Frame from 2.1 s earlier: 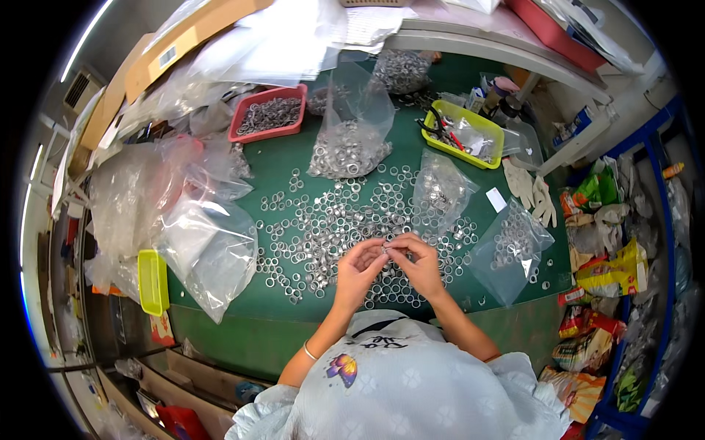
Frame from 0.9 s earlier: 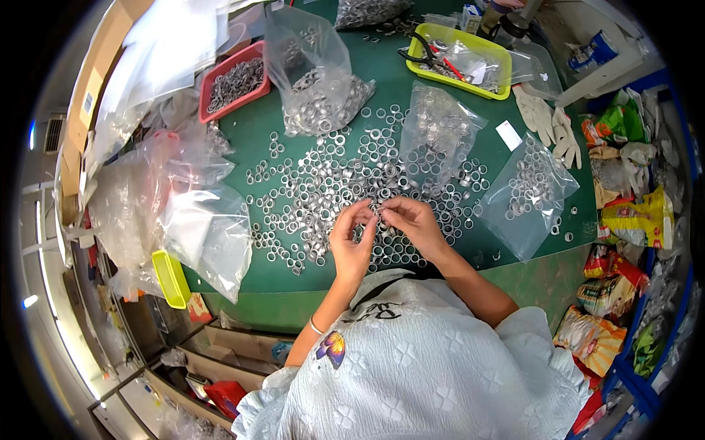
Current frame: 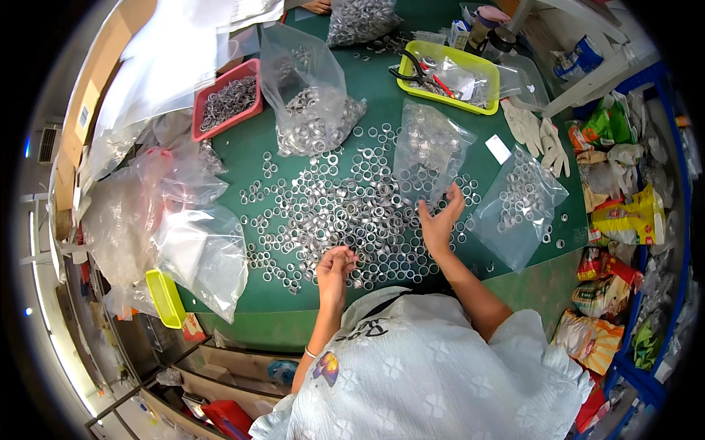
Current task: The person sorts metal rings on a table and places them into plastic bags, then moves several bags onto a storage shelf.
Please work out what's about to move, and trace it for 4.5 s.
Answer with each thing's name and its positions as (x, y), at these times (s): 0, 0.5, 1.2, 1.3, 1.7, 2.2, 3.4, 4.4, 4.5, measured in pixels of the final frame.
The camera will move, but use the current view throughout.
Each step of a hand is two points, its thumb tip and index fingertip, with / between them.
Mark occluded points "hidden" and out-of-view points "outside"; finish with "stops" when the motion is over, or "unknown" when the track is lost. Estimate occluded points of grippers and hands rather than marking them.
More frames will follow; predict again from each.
clear plastic bag of small metal rings: (430, 148) (432, 146) (430, 144) (428, 144) (433, 139) (380, 245) (360, 249) (290, 298) (291, 299)
left hand: (340, 252)/(346, 249) (359, 247)/(365, 241) (386, 165)/(378, 177) (384, 157)/(379, 175) (400, 107)/(408, 140) (307, 241)/(332, 267) (353, 289)/(361, 302) (290, 328)/(287, 325) (284, 330)/(281, 327)
right hand: (421, 204)/(452, 185) (436, 181)/(438, 183) (455, 165)/(457, 169) (457, 161)/(457, 165) (488, 124)/(477, 135) (427, 218)/(430, 232) (371, 255)/(367, 252) (353, 248)/(350, 242) (357, 220)/(357, 214)

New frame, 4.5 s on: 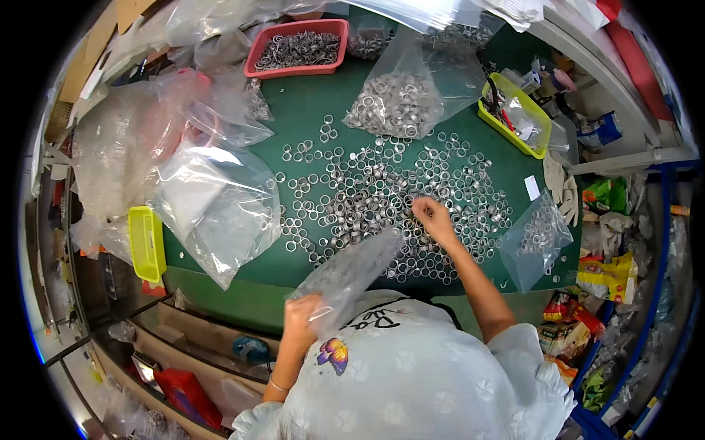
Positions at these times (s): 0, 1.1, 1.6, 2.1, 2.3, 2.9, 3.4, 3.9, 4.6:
clear plastic bag of small metal rings: (347, 277) (372, 321) (378, 322) (325, 322) (275, 323) (213, 335) (203, 318) (169, 327) (147, 398)
empty clear plastic bag: (220, 209) (220, 209) (220, 209) (220, 209) (220, 209) (187, 181) (205, 195) stops
left hand: (326, 310)/(323, 307) (358, 360)/(357, 371) (366, 355)/(365, 357) (313, 353)/(315, 351) (275, 352)/(274, 347) (218, 361)/(216, 355) (207, 349)/(208, 347) (164, 351)/(170, 347) (165, 415)/(163, 408)
right hand: (413, 212)/(412, 207) (405, 170)/(405, 164) (409, 197)/(407, 192) (386, 200)/(385, 190) (323, 226)/(325, 217) (250, 154)/(246, 149) (284, 190)/(283, 190) (199, 313)/(184, 294) (134, 357)/(140, 362)

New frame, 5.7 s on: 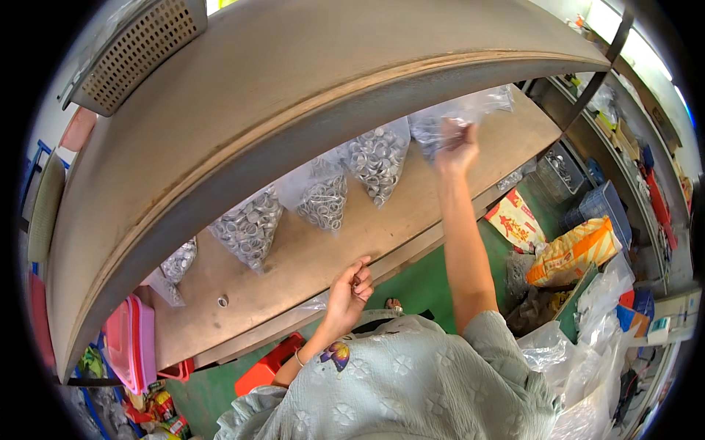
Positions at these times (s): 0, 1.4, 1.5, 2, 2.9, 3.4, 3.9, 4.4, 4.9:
clear plastic bag of small metal rings: (443, 126) (423, 142) (423, 142) (423, 142) (423, 142) (423, 142) (423, 142) hidden hidden
clear plastic bag with a few metal rings: hidden hidden hidden hidden (439, 116) (459, 136) (465, 126) (473, 123) (471, 129)
small metal ring: hidden (289, 289) (286, 291) (315, 264) hidden hidden hidden (483, 101) hidden
left hand: (356, 263)/(365, 259) (281, 295)/(288, 282) (278, 295)/(286, 282) (291, 287)/(291, 270) (400, 215)/(393, 201) (447, 181)/(442, 165) (462, 102)/(450, 95) (444, 103)/(435, 99) (431, 88)/(429, 84)
right hand: (473, 128)/(460, 123) (292, 292)/(289, 292) (288, 293)/(287, 294) (321, 263)/(317, 262) (442, 104)/(440, 103) (463, 140)/(464, 135) (475, 150)/(477, 145) (486, 98)/(477, 98) (467, 100)/(462, 103)

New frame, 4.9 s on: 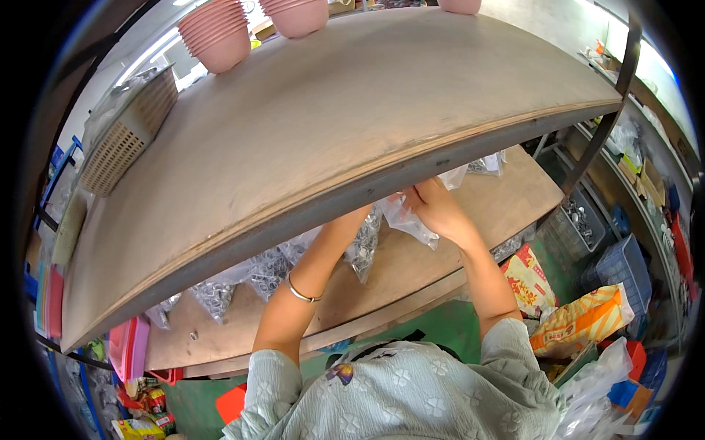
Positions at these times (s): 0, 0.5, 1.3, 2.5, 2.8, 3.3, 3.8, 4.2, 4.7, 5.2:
left hand: (365, 171)/(366, 165) (399, 193)/(399, 179) (251, 438)/(242, 439) outside outside outside outside outside outside outside
right hand: (402, 185)/(400, 187) (396, 189)/(396, 167) (238, 412)/(234, 414) outside outside outside outside outside outside outside

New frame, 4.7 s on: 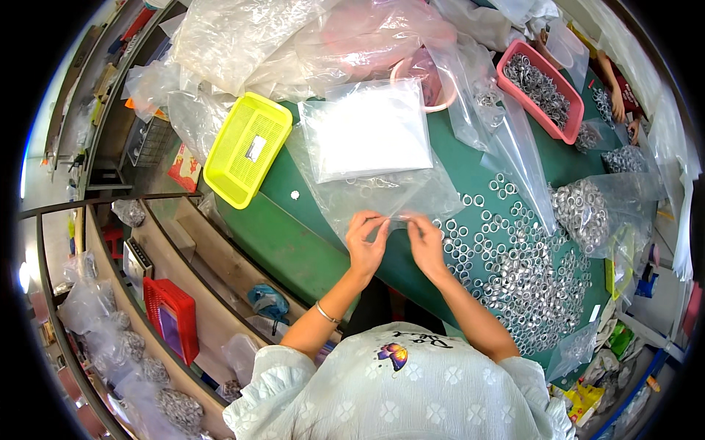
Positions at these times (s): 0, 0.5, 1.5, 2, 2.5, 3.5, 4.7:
large clear bag holding folded bags: (372, 165) (372, 159) (375, 159) (378, 160) (379, 164) (387, 173) (387, 173)
handful of metal rings: hidden hidden hidden (389, 227) (384, 224) (422, 226) (490, 277)
left hand: (385, 223)/(384, 219) (386, 218)/(385, 215) (380, 224)/(381, 220) (372, 216)/(374, 211) (374, 214)/(376, 210) (417, 261)/(402, 238) (418, 240)/(418, 230)
right hand: (410, 225)/(406, 218) (365, 193)/(356, 176) (348, 190)/(339, 173) (387, 247)/(383, 215) (383, 243)/(380, 222) (424, 207)/(421, 205) (509, 280)/(488, 244)

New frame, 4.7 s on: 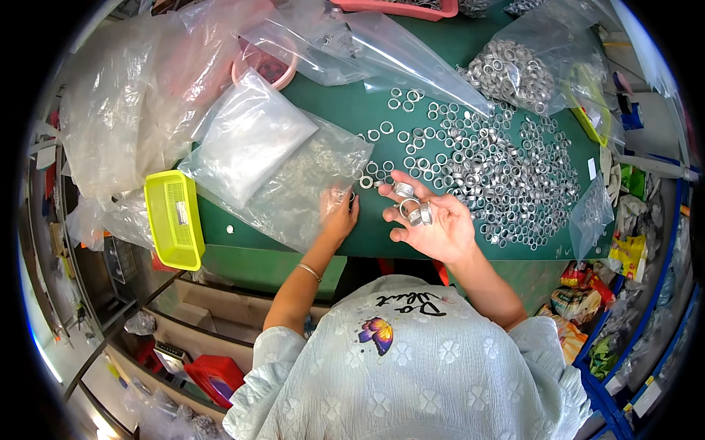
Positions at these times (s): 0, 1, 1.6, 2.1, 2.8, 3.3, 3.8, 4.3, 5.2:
handful of metal rings: (413, 206) (430, 213) (408, 206) (438, 170) (440, 187) (437, 207) (435, 218) (422, 233) (439, 206)
handful of metal rings: hidden hidden hidden (362, 184) (397, 205) (396, 224) (405, 232) (405, 235) (383, 229)
left hand: (356, 199)/(351, 190) (348, 189)/(344, 179) (336, 182)/(329, 175) (357, 169)/(368, 164) (400, 201)/(413, 177) (392, 200)/(423, 179) (404, 225)/(425, 169) (400, 234)/(421, 163) (385, 228)/(386, 208)
right hand: (437, 197)/(391, 174) (444, 193)/(413, 183) (417, 189)/(395, 186) (434, 174)/(435, 158) (432, 200)/(430, 182) (443, 206)/(438, 191) (442, 226)/(444, 199) (418, 250)/(426, 219) (435, 211)/(433, 209)

